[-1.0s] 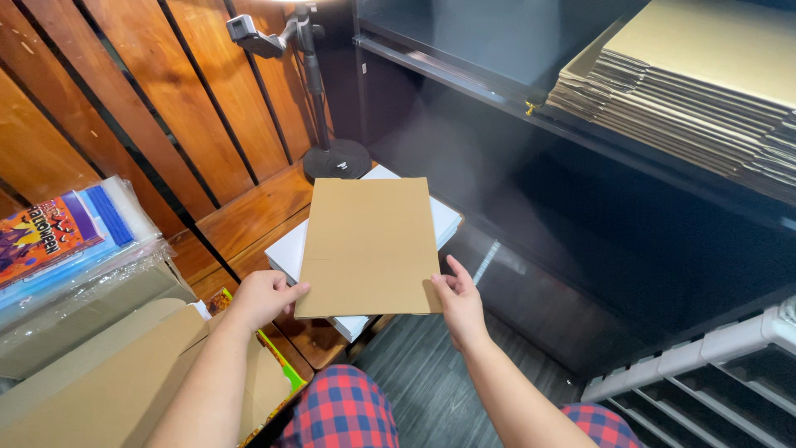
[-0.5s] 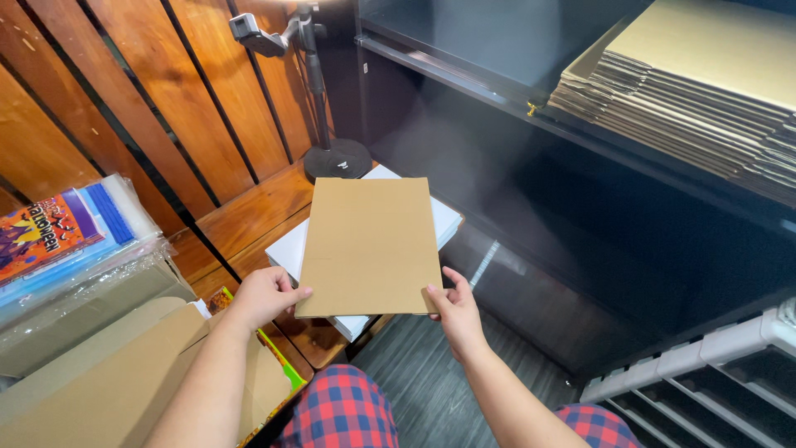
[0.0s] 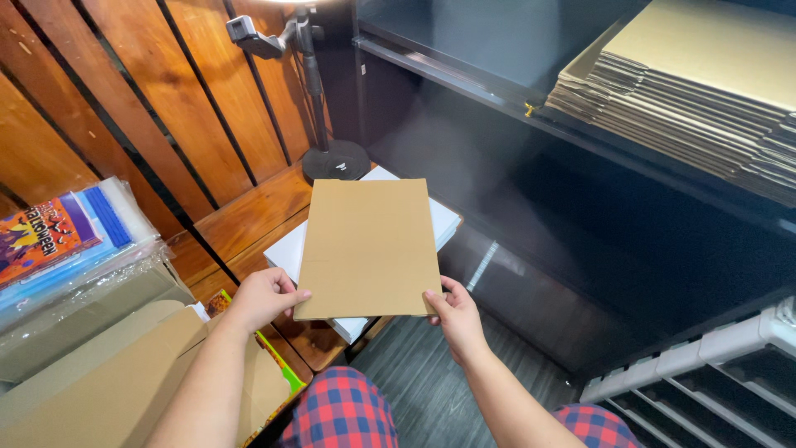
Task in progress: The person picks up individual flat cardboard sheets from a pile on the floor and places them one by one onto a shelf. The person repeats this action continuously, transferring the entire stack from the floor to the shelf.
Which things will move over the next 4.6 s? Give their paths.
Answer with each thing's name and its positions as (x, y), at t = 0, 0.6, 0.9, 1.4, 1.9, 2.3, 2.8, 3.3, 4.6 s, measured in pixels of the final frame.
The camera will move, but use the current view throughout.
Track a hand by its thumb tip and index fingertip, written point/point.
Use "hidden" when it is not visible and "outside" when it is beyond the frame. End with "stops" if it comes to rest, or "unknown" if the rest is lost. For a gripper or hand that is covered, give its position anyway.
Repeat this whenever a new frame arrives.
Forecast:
flat brown cardboard sheet: (368, 246) (377, 227) (414, 155) (619, 23) (765, 31) (765, 57) (773, 60) (777, 58) (780, 39)
left hand: (309, 297)/(296, 301) (306, 273)/(288, 252) (323, 229)/(314, 191) (513, 123)/(465, 54) (623, 81)/(589, 32) (639, 82)/(602, 43) (608, 82)/(574, 47) (613, 78)/(605, 46) (624, 59)/(618, 40)
right hand: (426, 292)/(434, 277) (439, 269)/(443, 250) (495, 204)/(485, 183) (725, 126)/(740, 91) outside outside outside outside outside

